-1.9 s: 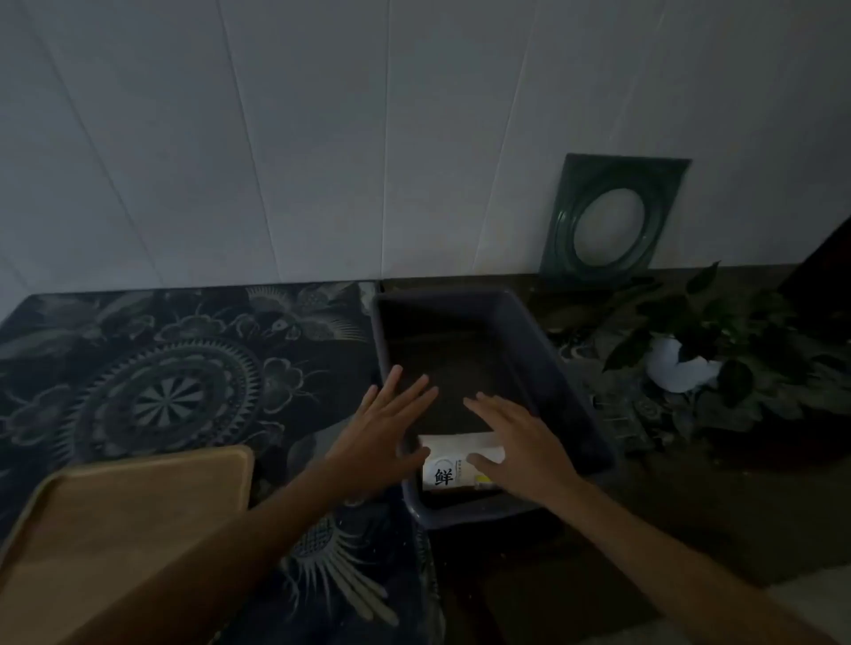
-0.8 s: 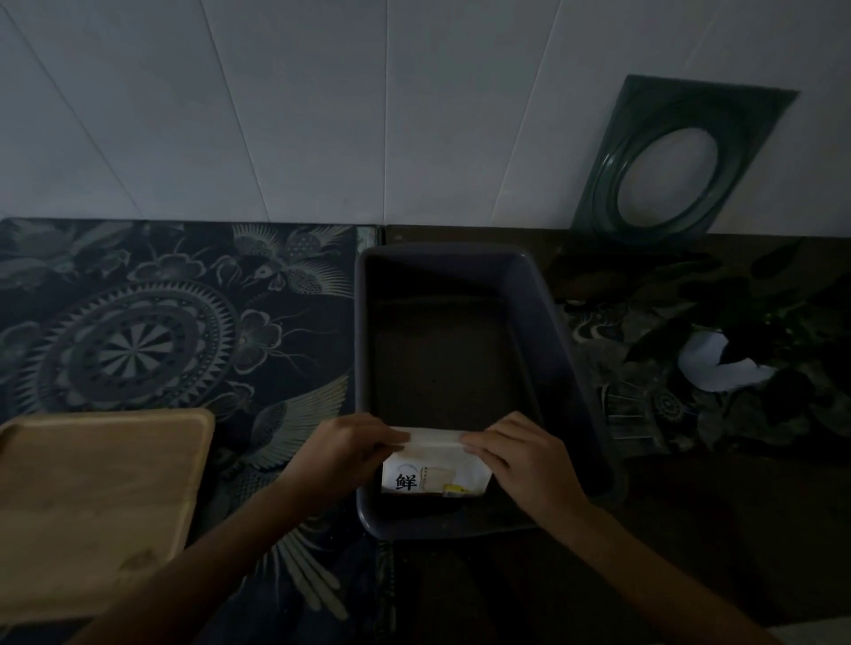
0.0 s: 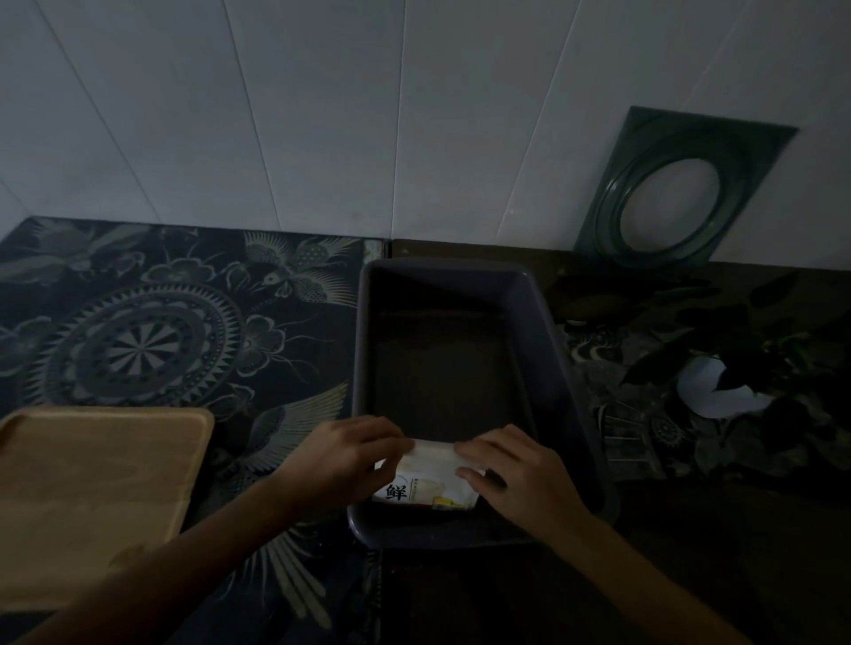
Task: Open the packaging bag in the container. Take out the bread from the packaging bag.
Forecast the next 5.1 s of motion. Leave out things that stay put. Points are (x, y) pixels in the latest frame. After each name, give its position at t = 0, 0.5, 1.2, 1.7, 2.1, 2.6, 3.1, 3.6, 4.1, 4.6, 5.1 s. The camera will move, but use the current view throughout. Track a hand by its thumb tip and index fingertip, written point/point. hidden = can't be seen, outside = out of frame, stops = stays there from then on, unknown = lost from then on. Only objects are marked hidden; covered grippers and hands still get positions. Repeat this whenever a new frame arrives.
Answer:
white paper bread bag: (428, 476) (428, 476) (425, 464) (431, 455) (431, 458) (428, 445) (431, 455) (434, 454) (432, 455) (426, 453) (413, 486)
stack of bread slices: hidden hidden hidden (406, 519) (406, 519) (406, 519) hidden hidden hidden (384, 467) (351, 493)
left hand: (399, 462)/(412, 451) (418, 443)/(421, 440) (424, 416)/(427, 418) (418, 392)/(423, 392) (415, 399)/(419, 397) (419, 405)/(424, 404) (416, 401)/(422, 402) (418, 403)/(424, 400) (416, 401)/(422, 401) (417, 403)/(423, 400) (416, 409)/(420, 411)
right hand: (463, 470)/(461, 450) (468, 447)/(467, 447) (432, 485)/(432, 472) (440, 542)/(438, 539) (438, 533)/(440, 529) (417, 480)/(414, 466) (398, 474)/(409, 431) (411, 469)/(412, 432) (402, 465)/(404, 441) (413, 471)/(393, 418) (419, 486)/(413, 410)

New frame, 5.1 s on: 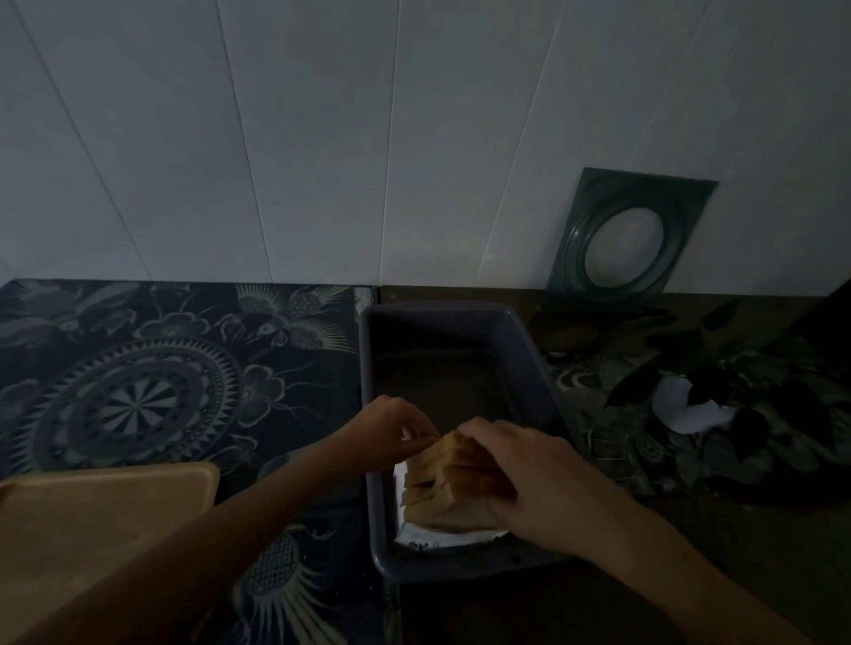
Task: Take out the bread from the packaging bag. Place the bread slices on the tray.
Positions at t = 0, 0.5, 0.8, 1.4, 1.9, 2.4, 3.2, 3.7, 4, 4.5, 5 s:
white paper bread bag: (432, 519) (439, 510) (453, 495) stops
stack of bread slices: (452, 484) (465, 489) (427, 498) (343, 485) (273, 553) (157, 589) (43, 595) (73, 607) (78, 603) (73, 615) (56, 621)
bread slice: hidden hidden hidden hidden hidden hidden hidden hidden hidden (77, 596) (44, 604)
left hand: (435, 440)/(438, 441) (412, 458)/(428, 433) (402, 540)/(430, 427) (330, 448)/(345, 397) (242, 500)/(263, 462) (147, 541)/(172, 503) (45, 581)/(76, 566) (75, 592)/(89, 589) (80, 587)/(95, 584) (61, 604)/(84, 578) (38, 602)/(50, 582)
right hand: (461, 502)/(445, 436) (498, 484)/(486, 415) (487, 471)/(480, 394) (412, 446)/(419, 373) (357, 485)/(344, 441) (246, 542)/(264, 485) (112, 588)/(133, 569) (127, 594)/(147, 580) (121, 587)/(144, 576) (118, 592)/(136, 578) (106, 588)/(138, 566)

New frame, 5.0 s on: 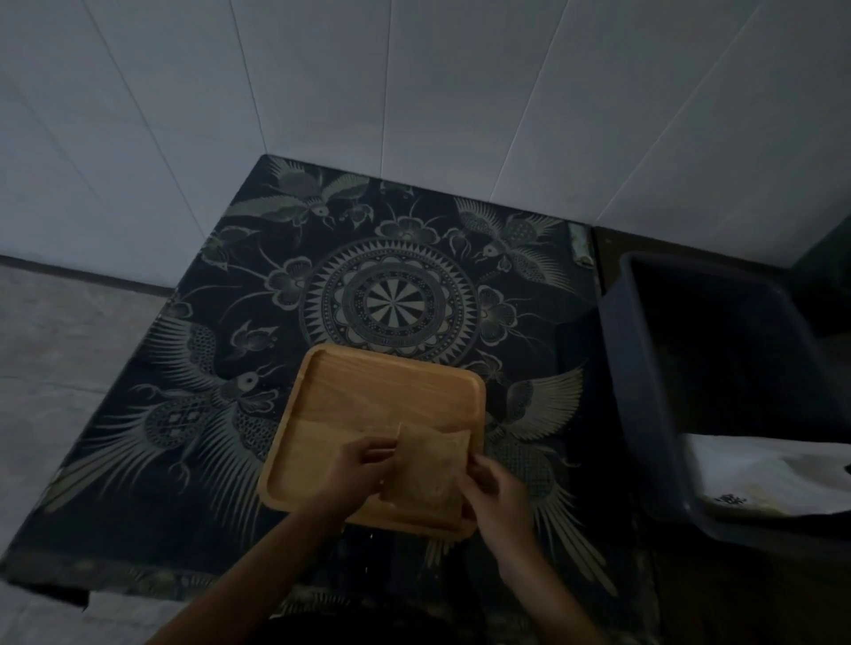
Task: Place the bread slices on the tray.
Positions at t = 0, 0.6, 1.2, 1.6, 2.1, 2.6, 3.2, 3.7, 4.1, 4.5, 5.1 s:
bread slice: (428, 468) (358, 442) (317, 461) stops
bread slice: hidden hidden hidden hidden hidden (437, 469) (439, 472) (435, 463) (411, 426) (365, 384) (337, 385)
left hand: (399, 461)/(401, 447) (328, 438)/(329, 424) (287, 455)/(288, 440) (279, 459)/(285, 439) (327, 440)/(320, 400) (403, 457)/(394, 423) (407, 472)/(409, 453) (408, 460)/(414, 442) (380, 421)/(381, 403) (337, 379)/(331, 360) (310, 382)/(310, 368)
right hand: (455, 467)/(462, 453) (389, 442)/(397, 430) (340, 453)/(342, 449) (345, 467)/(356, 446) (387, 440)/(388, 422) (471, 452)/(479, 439) (463, 471)/(469, 467) (454, 460)/(463, 452) (434, 426)/(441, 416) (391, 383)/(399, 373) (361, 386)/(371, 376)

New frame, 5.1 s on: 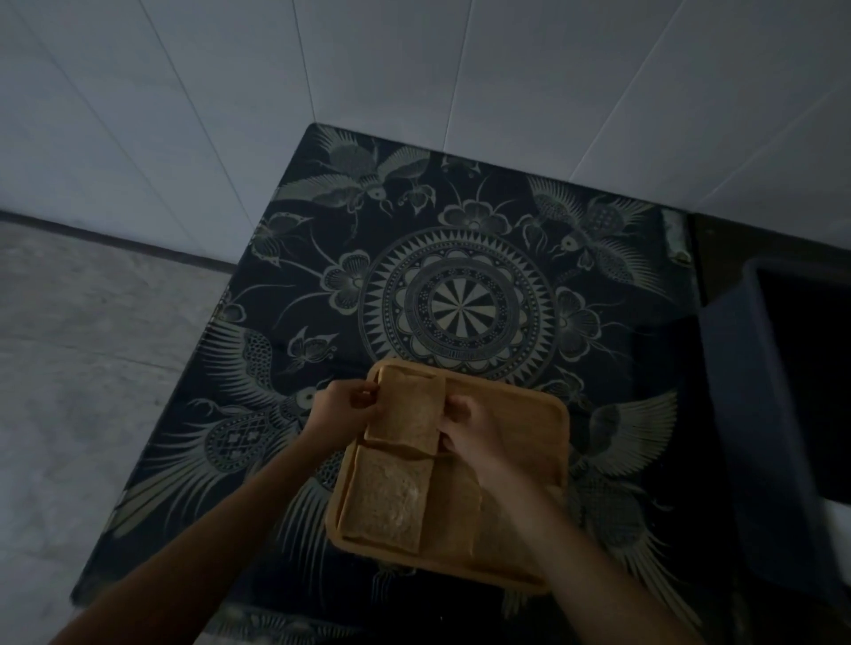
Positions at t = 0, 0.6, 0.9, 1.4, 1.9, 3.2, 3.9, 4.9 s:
bread slice: hidden hidden hidden hidden hidden (510, 530) (508, 530) (535, 469)
left hand: (378, 408)/(376, 389) (372, 405)/(375, 392) (375, 410)/(381, 399) (372, 421)/(382, 405) (382, 418)/(386, 398) (483, 517)/(480, 499) (480, 521)/(477, 505) (504, 460)/(503, 449)
right hand: (432, 412)/(441, 398) (434, 416)/(442, 403) (431, 419)/(442, 402) (424, 422)/(438, 409) (460, 424)/(471, 402) (541, 529)/(546, 516) (540, 533)/(544, 512) (566, 469)/(570, 451)

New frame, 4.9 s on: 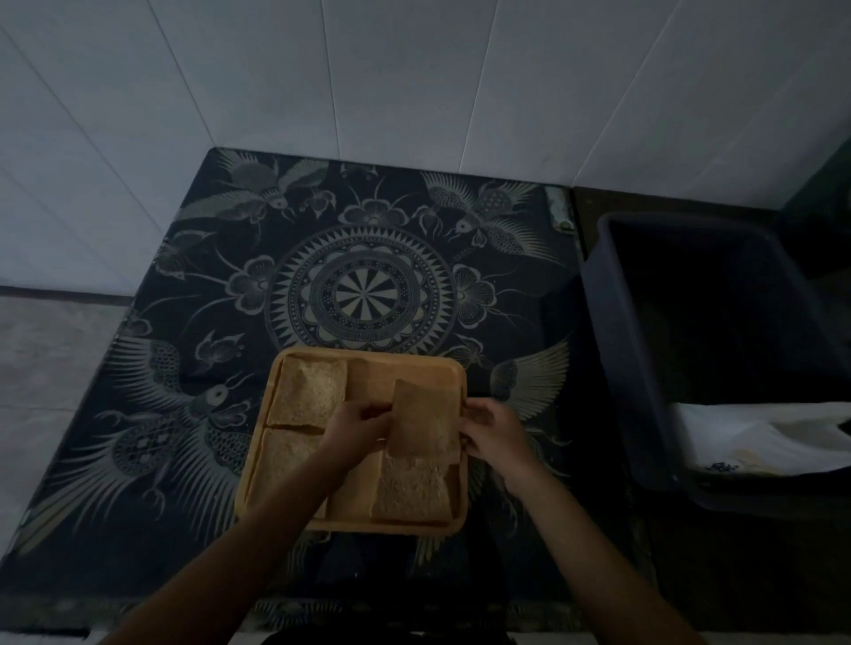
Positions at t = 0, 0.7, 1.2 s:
bread slice: (425, 420) (420, 398) (420, 400)
left hand: (393, 415)/(396, 407) (390, 397)/(395, 390) (392, 395)/(394, 386)
right hand: (452, 415)/(460, 401) (447, 393)/(454, 380) (446, 396)/(451, 390)

